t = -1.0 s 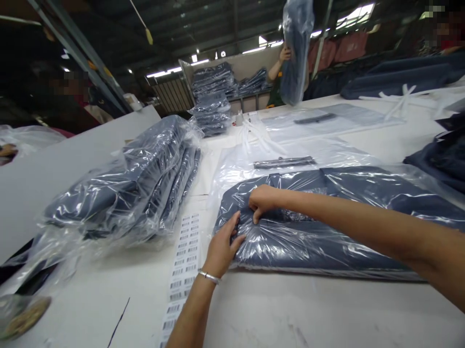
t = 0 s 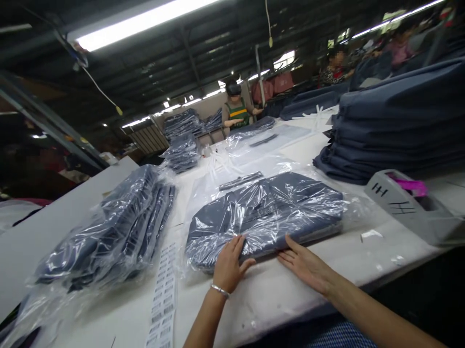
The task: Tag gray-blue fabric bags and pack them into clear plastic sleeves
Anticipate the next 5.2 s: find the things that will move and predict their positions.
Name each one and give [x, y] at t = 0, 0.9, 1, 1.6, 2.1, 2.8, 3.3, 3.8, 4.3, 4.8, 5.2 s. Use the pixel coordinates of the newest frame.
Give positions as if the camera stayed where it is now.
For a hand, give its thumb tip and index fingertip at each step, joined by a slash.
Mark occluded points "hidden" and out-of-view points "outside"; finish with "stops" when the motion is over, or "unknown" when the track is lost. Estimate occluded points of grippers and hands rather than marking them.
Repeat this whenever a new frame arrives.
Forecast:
gray-blue bag in plastic sleeve: [263, 217] [281, 234] [306, 199] [283, 257] [274, 239] [271, 232] [279, 234] [241, 256] stops
barcode sticker sheet: [164, 295] [164, 295] [164, 295] [164, 295] [164, 295] [164, 295] [164, 295] [164, 295] [166, 318] [163, 345] [160, 331]
left hand: [252, 260]/[246, 235] [250, 271]/[262, 236] [242, 254]/[247, 222] [234, 269]/[241, 260] [295, 286]/[300, 286] [216, 254]/[213, 239] [217, 290]/[225, 266] outside/[134, 339] outside outside outside

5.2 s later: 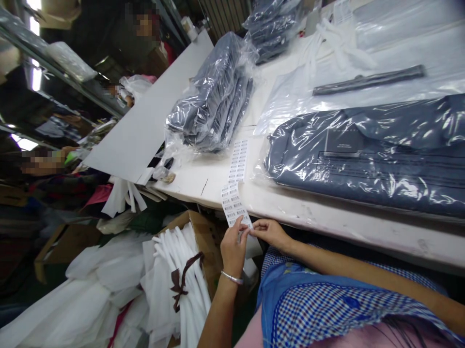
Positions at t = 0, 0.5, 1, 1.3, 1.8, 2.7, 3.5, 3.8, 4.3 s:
barcode sticker sheet: [234, 187] [236, 184] [235, 185] [237, 189] [237, 187] [248, 148] stops
small barcode sticker: hidden hidden [244, 223] [238, 225] [227, 217] [369, 176] [450, 102] [412, 125] [412, 127]
left hand: [247, 231]/[241, 216] [248, 232]/[243, 217] [246, 231]/[240, 217] [243, 232]/[233, 220] [222, 220]/[210, 213] [337, 198]/[355, 180] [371, 125]/[367, 112] [385, 125]/[398, 117] [391, 130]/[403, 126]
right hand: [249, 233]/[250, 232] [249, 232]/[245, 232] [247, 219]/[248, 227] [245, 219]/[245, 224] [249, 231]/[246, 218] [371, 181]/[358, 187] [453, 104]/[451, 120] [417, 125]/[414, 136] [413, 131]/[409, 141]

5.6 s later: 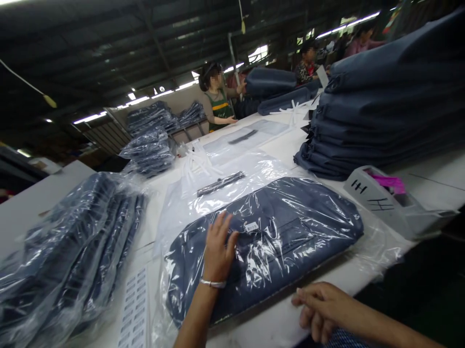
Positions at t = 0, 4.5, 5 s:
gray-blue bag in plastic sleeve: [262, 242] hidden [16, 245]
gray-blue fabric bag: hidden [393, 130] [310, 180]
left hand: [232, 236]/[228, 219] [303, 169]/[284, 167] unknown

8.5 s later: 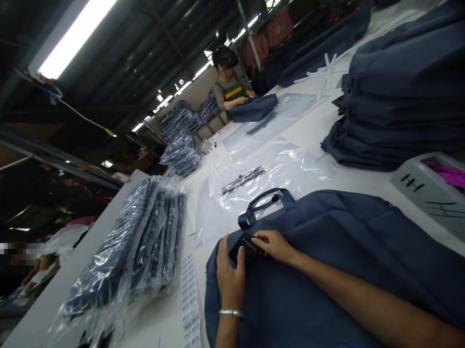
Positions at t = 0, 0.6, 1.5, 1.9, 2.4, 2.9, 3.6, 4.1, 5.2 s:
gray-blue fabric bag: [320, 271] [320, 271] [320, 271] [317, 258] [317, 259] [319, 272] [311, 270] [303, 268] [303, 266]
black hang tag: [246, 248] [254, 231] [260, 225] [263, 229] [253, 232] [251, 246] hidden hidden hidden
left hand: [240, 250]/[227, 237] [236, 234]/[238, 230] [249, 231]/[251, 221] [275, 248]/[269, 231] [262, 257]/[268, 242] [264, 258]/[268, 244] [257, 253]/[261, 245] [285, 272]/[283, 254] [278, 265]/[277, 248]
right hand: [252, 240]/[253, 246] [244, 208]/[246, 204] [249, 201]/[246, 199] [250, 201]/[246, 196] [267, 202]/[265, 195] [262, 200]/[258, 199] [299, 278]/[290, 267] outside [318, 317]/[309, 290]

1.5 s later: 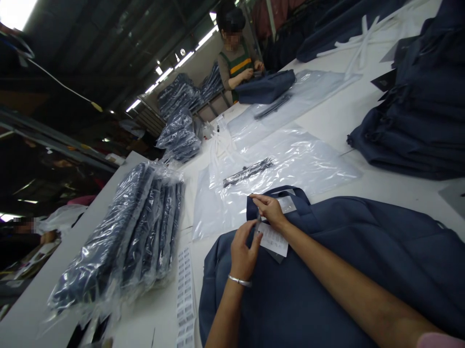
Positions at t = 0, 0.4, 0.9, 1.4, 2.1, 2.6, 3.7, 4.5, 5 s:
gray-blue fabric bag: [327, 276] [329, 273] [326, 269] [329, 287] [319, 283] [310, 278] [312, 282] [286, 289] [306, 278]
black hang tag: [270, 239] [272, 243] [261, 244] [261, 254] hidden hidden hidden hidden hidden
left hand: [252, 236]/[255, 224] [281, 257]/[276, 237] [265, 266]/[273, 250] [268, 267]/[273, 252] [261, 265]/[266, 255] [292, 287]/[290, 265] [287, 284]/[285, 261] unknown
right hand: [254, 200]/[250, 196] [255, 201]/[250, 193] [274, 201]/[272, 192] [271, 202]/[266, 200] [308, 295]/[297, 282] outside outside/[326, 323] outside unknown

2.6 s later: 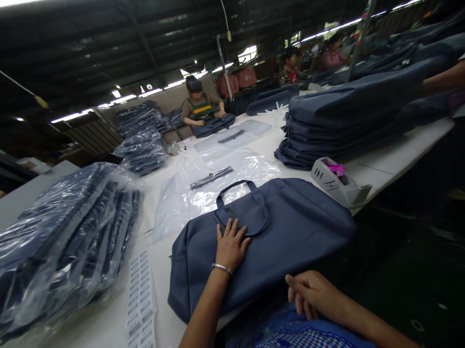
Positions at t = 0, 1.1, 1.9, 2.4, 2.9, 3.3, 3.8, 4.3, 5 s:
gray-blue fabric bag: [262, 242] [261, 235] [243, 235] [258, 240] [258, 237] [257, 236] [255, 243] [257, 247] [263, 220]
left hand: [249, 238]/[247, 227] [244, 228]/[243, 219] unknown
right hand: [284, 272]/[287, 299] [272, 245]/[267, 237] [237, 268]/[201, 268] unknown

